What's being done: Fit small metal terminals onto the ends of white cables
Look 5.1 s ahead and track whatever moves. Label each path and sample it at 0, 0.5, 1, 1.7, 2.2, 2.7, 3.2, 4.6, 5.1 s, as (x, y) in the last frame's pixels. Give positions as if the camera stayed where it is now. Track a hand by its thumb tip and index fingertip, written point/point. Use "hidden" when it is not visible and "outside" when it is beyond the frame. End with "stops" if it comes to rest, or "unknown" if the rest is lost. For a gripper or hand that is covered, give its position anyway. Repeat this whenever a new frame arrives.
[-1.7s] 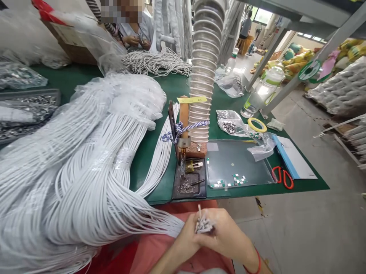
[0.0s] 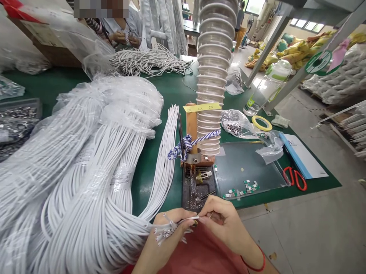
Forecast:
bunch of white cables: (161, 231) (161, 230) (163, 236) (162, 231) (162, 228) (163, 225) (165, 226) (161, 223) (163, 220)
small green board with metal terminal: hidden hidden hidden (233, 186) (201, 210) (198, 209) (197, 212) (195, 204) (194, 206)
left hand: (194, 217)/(199, 220) (195, 219)/(197, 225) (194, 223)/(199, 226) (194, 218)/(198, 227) (193, 216)/(197, 222) (191, 213)/(195, 221) (190, 212)/(193, 223) (186, 208)/(189, 216) (188, 207)/(191, 217)
right hand: (199, 216)/(199, 224) (197, 220)/(200, 226) (206, 225)/(206, 232) (231, 188)/(227, 190) (204, 208)/(205, 214) (201, 214)/(198, 211) (201, 217)/(198, 214) (202, 204)/(203, 211) (199, 206)/(198, 210)

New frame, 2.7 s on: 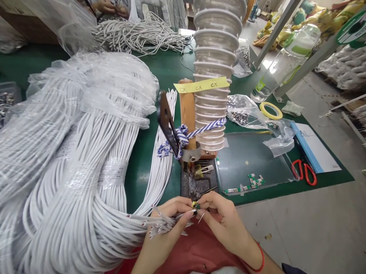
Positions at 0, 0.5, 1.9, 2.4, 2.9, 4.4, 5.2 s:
left hand: (190, 210)/(194, 219) (189, 210)/(192, 221) (184, 205)/(188, 214) (186, 204)/(190, 215) (188, 205)/(191, 220) (182, 204)/(183, 226) (188, 208)/(195, 220)
right hand: (201, 211)/(198, 209) (201, 215)/(198, 211) (201, 201)/(203, 210) (199, 203)/(197, 207) (199, 204)/(197, 196) (198, 204)/(201, 211) (199, 213)/(203, 217)

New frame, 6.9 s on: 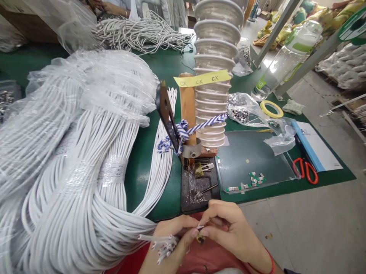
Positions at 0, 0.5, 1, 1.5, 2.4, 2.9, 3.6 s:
bunch of white cables: (161, 244) (160, 222) (160, 229) (161, 225) (158, 227) (163, 224) (160, 233)
small green board with metal terminal: hidden hidden hidden hidden (254, 175) (201, 202) (198, 209)
left hand: (200, 228)/(203, 235) (196, 214)/(198, 223) (196, 221)/(197, 230) (195, 213)/(192, 226) (193, 214)/(195, 226) (193, 209)/(195, 220) (190, 210)/(195, 218)
right hand: (196, 229)/(199, 234) (198, 215)/(197, 221) (205, 217)/(202, 226) (202, 218)/(204, 217) (256, 172)/(257, 176) (206, 205)/(206, 208) (201, 213)/(200, 210)

